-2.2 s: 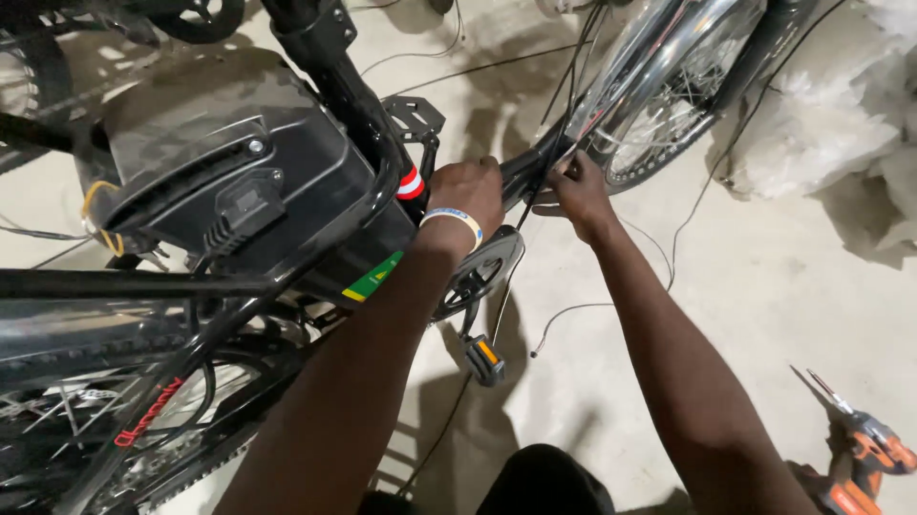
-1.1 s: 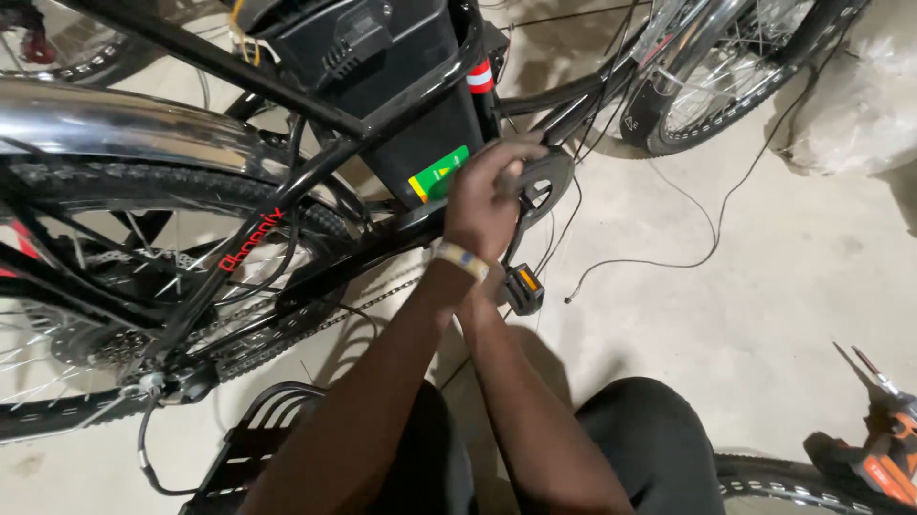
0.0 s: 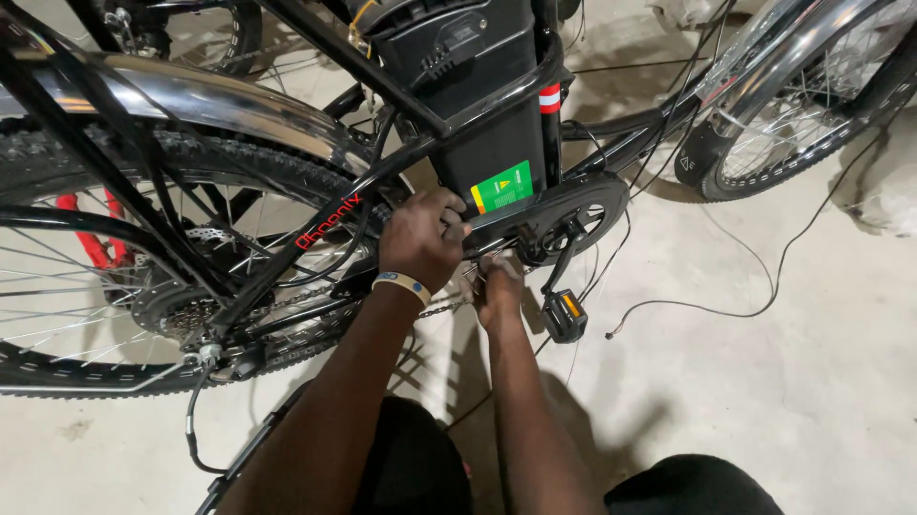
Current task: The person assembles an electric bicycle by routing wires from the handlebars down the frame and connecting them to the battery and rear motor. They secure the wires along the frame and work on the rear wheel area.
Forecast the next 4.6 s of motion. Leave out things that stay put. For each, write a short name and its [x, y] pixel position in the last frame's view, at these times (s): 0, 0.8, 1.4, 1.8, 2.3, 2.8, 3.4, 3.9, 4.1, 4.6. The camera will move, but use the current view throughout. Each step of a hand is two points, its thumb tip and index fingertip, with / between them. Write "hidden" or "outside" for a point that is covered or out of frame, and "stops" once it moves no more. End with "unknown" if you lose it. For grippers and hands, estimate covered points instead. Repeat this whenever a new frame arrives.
left hand: [460, 222]/[459, 208] [462, 225]/[462, 215] [456, 231]/[459, 217] [441, 236]/[442, 223] [444, 238]/[443, 221] [429, 264]/[408, 254] [440, 259]/[422, 254] [439, 247]/[436, 234] [433, 247]/[435, 235] [445, 251]/[444, 234]
right hand: [477, 258]/[481, 258] [469, 265]/[470, 266] [485, 255]/[480, 254] [499, 263]/[498, 276] [500, 247]/[490, 243] [507, 243]/[504, 249] [475, 257]/[466, 254] [490, 248]/[481, 253] [487, 246]/[481, 249] [488, 261]/[483, 263]

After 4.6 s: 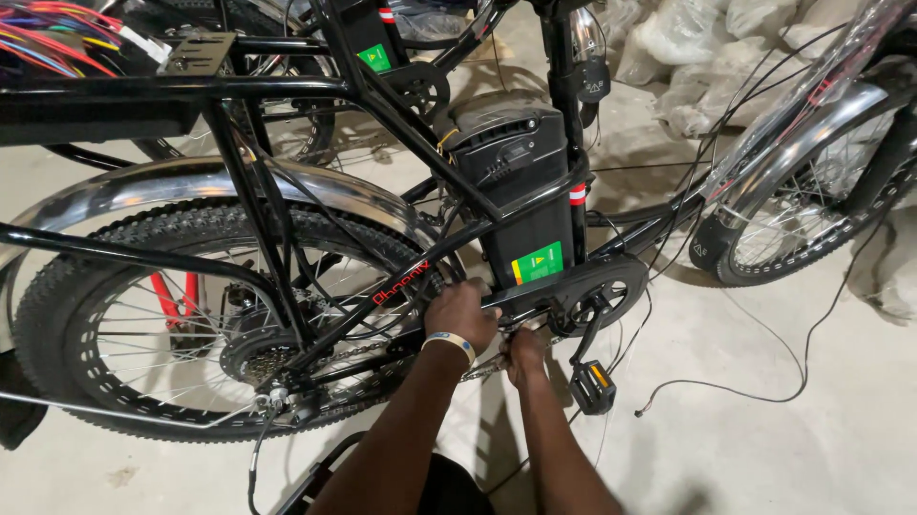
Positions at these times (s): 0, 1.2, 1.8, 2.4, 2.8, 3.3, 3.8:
thin black control cable: [513, 330] [513, 350] [521, 327] [520, 324] [514, 325] [509, 320] [508, 320]
left hand: [490, 311]/[488, 298] [485, 308]/[478, 299] [511, 324]/[514, 323] [498, 346]/[493, 348] [498, 349]/[491, 347] [488, 363]/[484, 358] [499, 357]/[485, 347]
right hand: [519, 332]/[514, 333] [529, 321]/[532, 329] [524, 331]/[525, 329] [531, 319]/[531, 318] [516, 324]/[521, 325] [524, 312]/[525, 311] [519, 322]/[524, 319]

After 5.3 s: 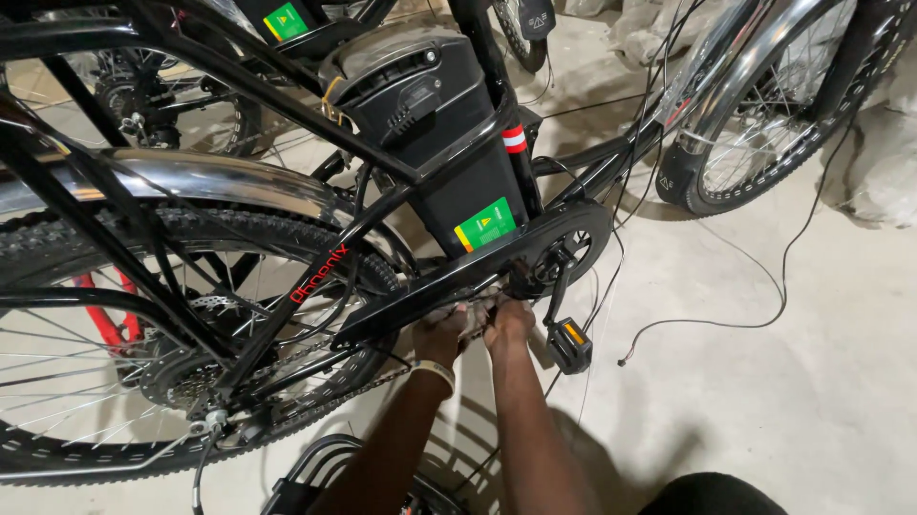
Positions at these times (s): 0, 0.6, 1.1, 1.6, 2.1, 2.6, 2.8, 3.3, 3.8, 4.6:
thin black control cable: [480, 302] [477, 305] [480, 309] [478, 309] [478, 309] [469, 310] [469, 310] [457, 311] [430, 323] [369, 355]
left hand: [470, 310]/[456, 314] [460, 322]/[451, 312] [468, 318]/[453, 321] [464, 324]/[457, 324] [463, 332]/[473, 342] [445, 329]/[443, 324] [461, 309]/[456, 326] [416, 330]/[404, 338] [418, 334]/[407, 347] [345, 377]/[341, 384]
right hand: [508, 298]/[507, 293] [501, 304]/[500, 303] [504, 298]/[504, 291] [510, 289]/[505, 280] [489, 295]/[487, 293] [483, 303]/[481, 291] [487, 303]/[482, 296] [494, 299]/[492, 293] [447, 324]/[449, 329] [390, 344]/[401, 336]

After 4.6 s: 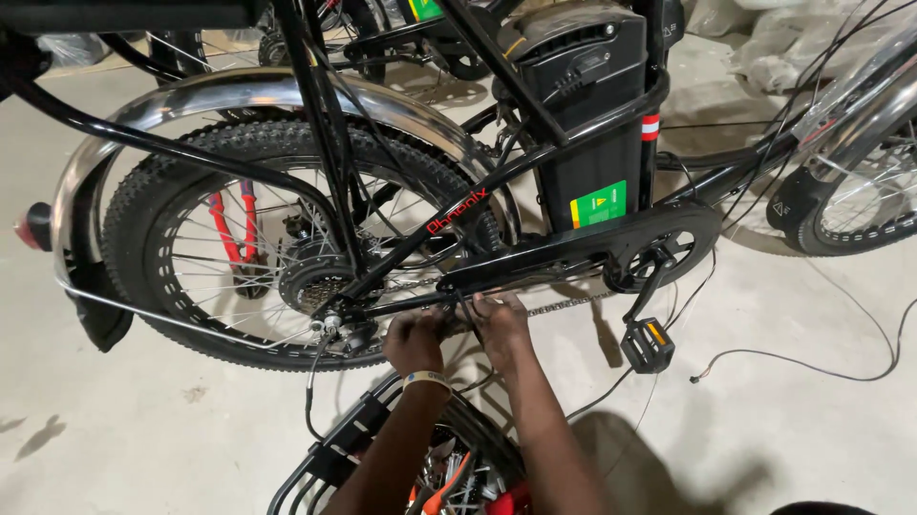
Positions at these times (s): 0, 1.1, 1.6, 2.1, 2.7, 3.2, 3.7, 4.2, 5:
thin black control cable: [456, 300] [457, 307] [454, 309] [437, 311] [447, 306] [448, 308] [449, 303] [443, 304] [418, 311]
left hand: [434, 313]/[430, 317] [447, 307]/[430, 311] [436, 311]/[426, 318] [403, 319]/[406, 322] [397, 308]/[409, 321] [391, 316]/[397, 331] [392, 316]/[391, 329] [390, 311]/[399, 322] [372, 340]/[381, 329]
right hand: [475, 296]/[484, 292] [473, 299]/[486, 295] [451, 308]/[460, 309] [467, 303]/[475, 300] [504, 296]/[513, 294] [480, 302]/[488, 298] [500, 293]/[507, 292] [497, 294]/[505, 295] [475, 293]/[482, 294]

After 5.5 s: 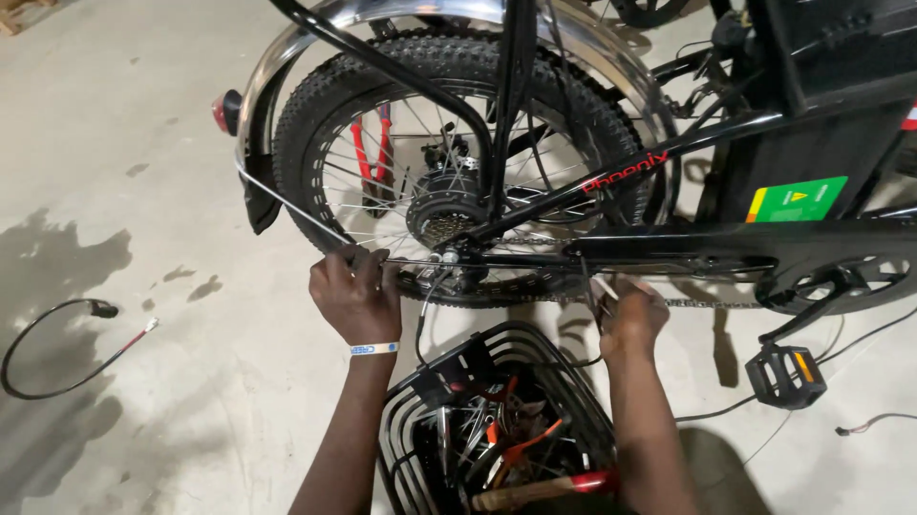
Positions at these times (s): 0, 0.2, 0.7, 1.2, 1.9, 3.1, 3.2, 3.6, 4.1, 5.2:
thin black control cable: [494, 266] [481, 264] [475, 262] [517, 266] [510, 268] [507, 266] [509, 265] [508, 266] [510, 263] [527, 260]
black basket of tools: [499, 426] [499, 426] [499, 426] [499, 426] [499, 426] [499, 426] [499, 426] [499, 426] [499, 426] [637, 408]
left hand: [395, 258]/[381, 257] [381, 258]/[369, 253] [406, 270]/[408, 277] [409, 273]/[410, 278] [402, 277]/[401, 279] [411, 274]/[413, 276] [411, 272]/[414, 276] [415, 273]/[418, 276] [422, 285]/[426, 282] [546, 354]/[546, 349]
right hand: [618, 275]/[631, 284] [581, 281]/[589, 291] [551, 282]/[550, 281] [628, 280]/[631, 277] [606, 268]/[611, 270] [600, 269]/[603, 272] [600, 268]/[603, 271] [600, 269]/[603, 270] [584, 271]/[588, 272] [731, 355]/[744, 383]

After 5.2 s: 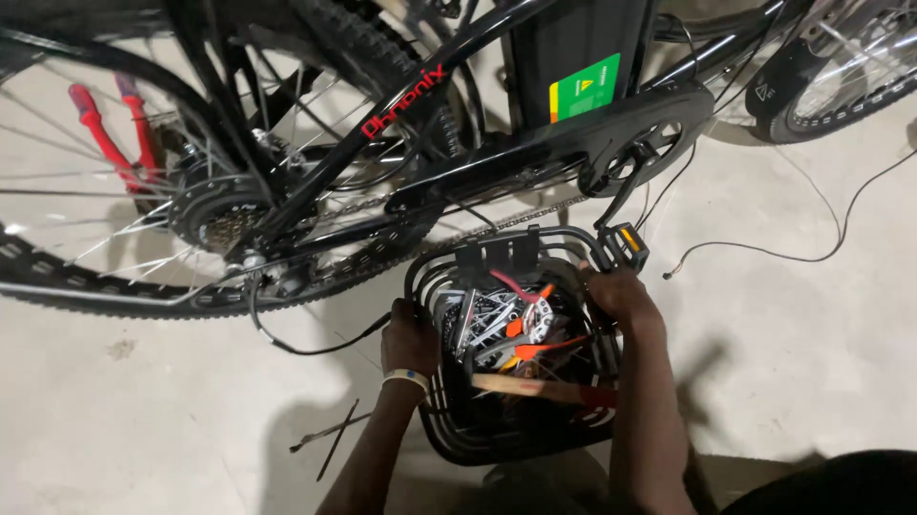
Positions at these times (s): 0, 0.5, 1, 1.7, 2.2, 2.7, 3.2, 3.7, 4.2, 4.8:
black basket of tools: [516, 343] [505, 324] [502, 329] stops
left hand: [416, 327]/[416, 321] [419, 300]/[405, 290] [414, 298]/[401, 288] [420, 288]/[381, 258] [400, 276]/[364, 249] [462, 268]/[460, 257] [430, 279]/[429, 254] [416, 283]/[416, 257] [431, 284]/[405, 254] [437, 284]/[413, 242]

